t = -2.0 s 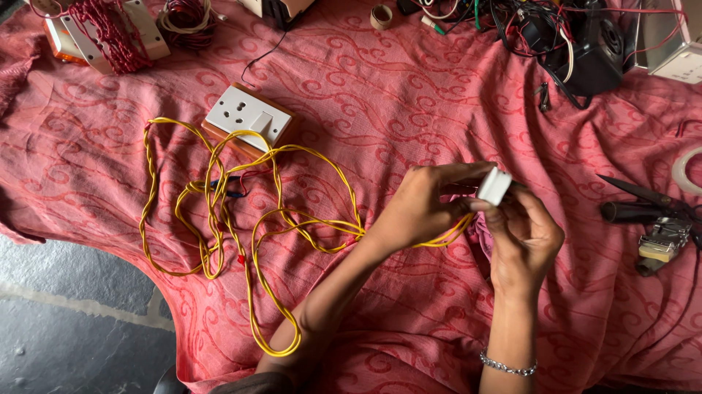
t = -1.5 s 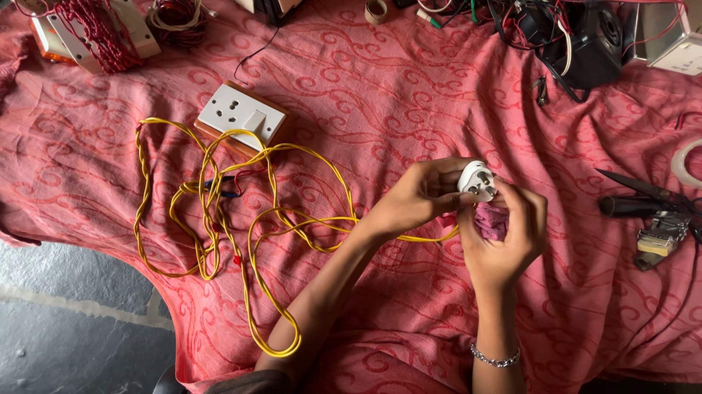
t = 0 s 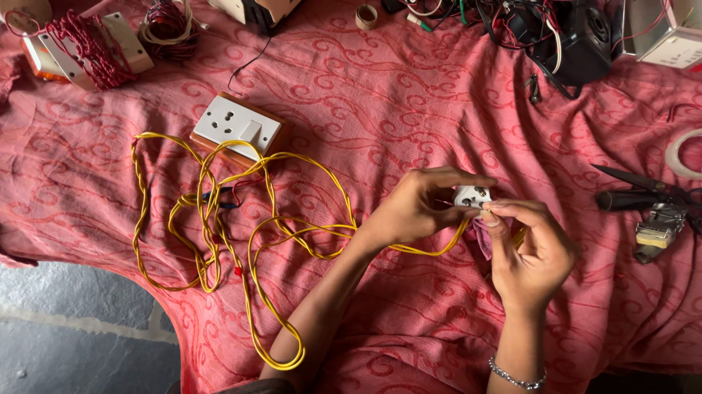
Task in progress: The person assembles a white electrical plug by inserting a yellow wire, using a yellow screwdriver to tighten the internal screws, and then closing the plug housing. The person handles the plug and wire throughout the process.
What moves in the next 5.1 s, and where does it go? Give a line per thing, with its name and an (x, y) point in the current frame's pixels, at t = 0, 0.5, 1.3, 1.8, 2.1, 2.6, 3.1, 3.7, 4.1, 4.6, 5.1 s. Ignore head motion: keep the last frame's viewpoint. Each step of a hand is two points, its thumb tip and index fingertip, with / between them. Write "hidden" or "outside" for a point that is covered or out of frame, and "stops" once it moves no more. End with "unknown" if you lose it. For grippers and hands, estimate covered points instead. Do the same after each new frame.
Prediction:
white three-pin plug: (472, 199) (468, 201) (462, 200) (462, 203) (466, 203) (448, 199) (455, 204) (453, 196) (452, 200) stops
yellow screwdriver: (519, 236) (519, 236) (519, 236) (519, 236) (519, 236) (508, 248) (567, 211) (483, 236) (490, 236) (492, 228) (528, 233)
left hand: (470, 215)/(491, 182) (467, 223)/(488, 185) (460, 220)/(479, 185) (464, 221)/(482, 188) (464, 218)/(480, 184) (451, 210)/(460, 188) (456, 216)/(467, 190) (451, 209)/(459, 180) (452, 212)/(460, 185) stops
right hand: (489, 210)/(499, 205) (479, 202)/(487, 204) (471, 217)/(472, 202) (472, 223)/(471, 203) (524, 218)/(531, 210) (513, 236)/(522, 225) (571, 216)/(581, 214) (465, 251)/(468, 239) (471, 245)/(465, 237) (468, 236)/(473, 229) (496, 238)/(499, 232)

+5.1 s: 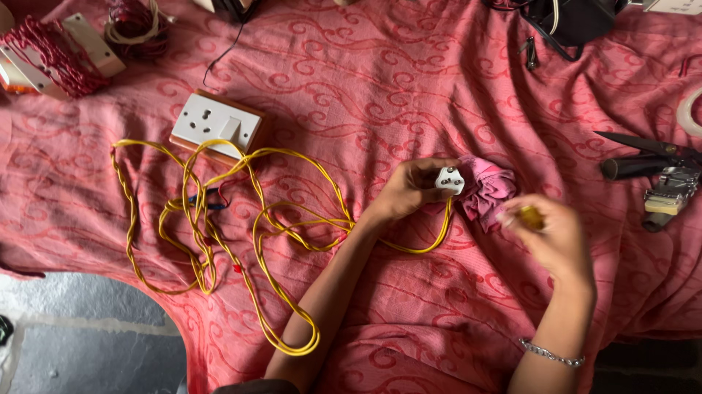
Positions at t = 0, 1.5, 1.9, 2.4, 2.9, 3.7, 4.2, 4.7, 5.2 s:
yellow screwdriver: (528, 217) (463, 198) (503, 194) (481, 190) (478, 189) (472, 178) (474, 174) (477, 173) (482, 174)
right hand: (500, 216)/(503, 209) (461, 200)/(460, 193) (505, 182)/(507, 173) (486, 186)/(502, 181) (478, 185)/(490, 181) (466, 178)/(479, 162) (487, 164)/(491, 155) (488, 169)/(506, 160) (482, 168)/(514, 163)

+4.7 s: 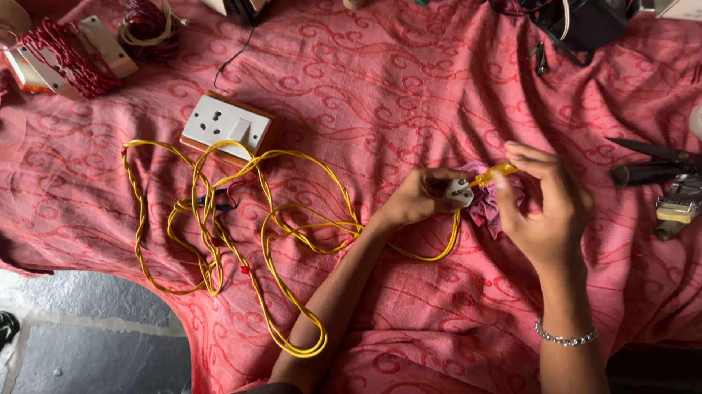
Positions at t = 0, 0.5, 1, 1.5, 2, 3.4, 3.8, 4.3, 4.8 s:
yellow screwdriver: (490, 175) (495, 176) (485, 179) (492, 175) (489, 192) (491, 192) (488, 196) (483, 197) (477, 197)
right hand: (500, 171)/(519, 163) (494, 170)/(527, 165) (497, 161)/(512, 165) (504, 164)/(517, 153) (496, 177)/(503, 169) (503, 197)/(503, 183) (502, 192)/(511, 193) (491, 192)/(487, 184) (495, 202)/(497, 196)

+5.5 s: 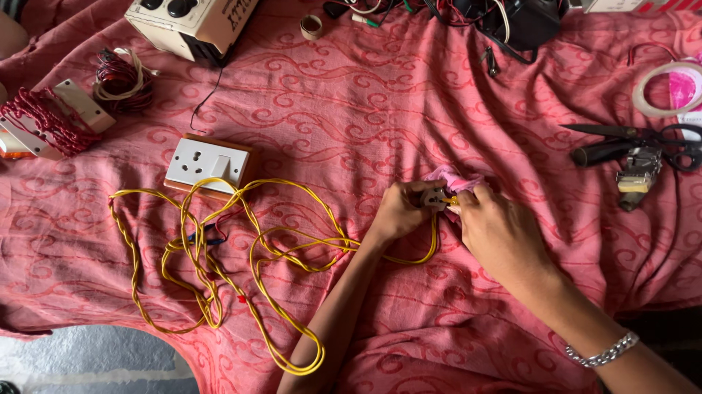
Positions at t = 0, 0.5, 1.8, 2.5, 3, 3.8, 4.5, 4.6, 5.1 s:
yellow screwdriver: (452, 200) hidden (441, 193) (441, 194) (436, 194) (431, 184) (434, 182) (436, 185) (476, 204)
left hand: (436, 208)/(442, 185) (431, 208)/(440, 182) (426, 207)/(437, 186) (438, 206)/(444, 183) (436, 208)/(438, 183) (427, 209)/(419, 170) (420, 215)/(413, 166) (421, 215)/(413, 166) (440, 205)/(439, 177)
right hand: (471, 210)/(470, 197) (467, 213)/(465, 199) (455, 214)/(448, 219) (459, 230)/(452, 197) (451, 226)/(448, 203) (444, 225)/(438, 203) (446, 207)/(437, 203) (449, 206)/(442, 203) (465, 217)/(463, 213)

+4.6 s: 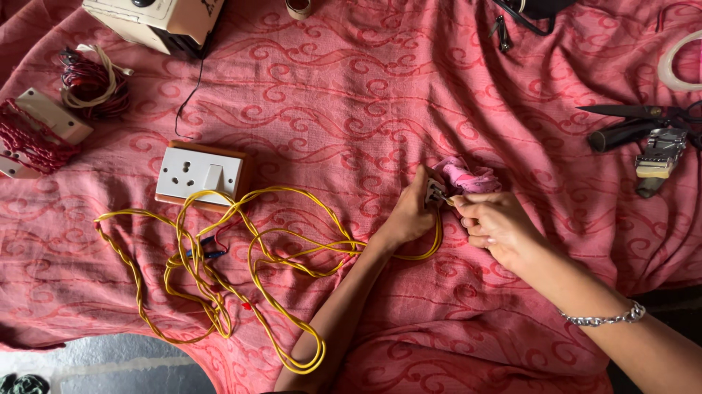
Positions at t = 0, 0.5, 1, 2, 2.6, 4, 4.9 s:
white three-pin plug: (435, 193) (439, 194) (461, 220) (460, 215) (463, 219) (462, 215) (461, 221)
yellow twisted wire: (257, 238) (259, 246) (263, 255) (258, 264) (257, 261) (256, 258) (257, 254)
yellow screwdriver: (449, 201) (484, 220) (574, 142) stops
left hand: (429, 213)/(420, 161) (451, 209)/(450, 180) (459, 235)/(477, 201) (465, 242)/(466, 200) (464, 246)/(469, 196) (460, 239)/(467, 210) (447, 236)/(448, 188)
right hand: (460, 209)/(453, 206) (478, 227)/(476, 221) (510, 192)/(516, 175) (473, 209)/(466, 203) (475, 203)/(470, 198) (474, 203)/(463, 200) (465, 235)/(471, 205)

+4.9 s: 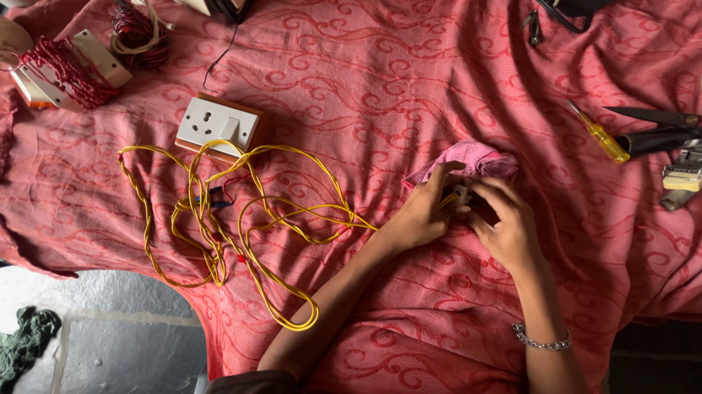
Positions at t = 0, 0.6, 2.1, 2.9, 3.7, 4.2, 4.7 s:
left hand: (446, 212)/(453, 164) (457, 208)/(453, 186) (454, 198)/(464, 186) (461, 214)/(464, 178) (459, 216)/(460, 191) (454, 219)/(462, 192) (466, 220)/(472, 178)
right hand: (464, 214)/(472, 182) (470, 216)/(467, 181) (463, 213)/(486, 196) (469, 218)/(482, 186) (460, 214)/(474, 188) (464, 218)/(474, 192) (470, 215)/(477, 185)

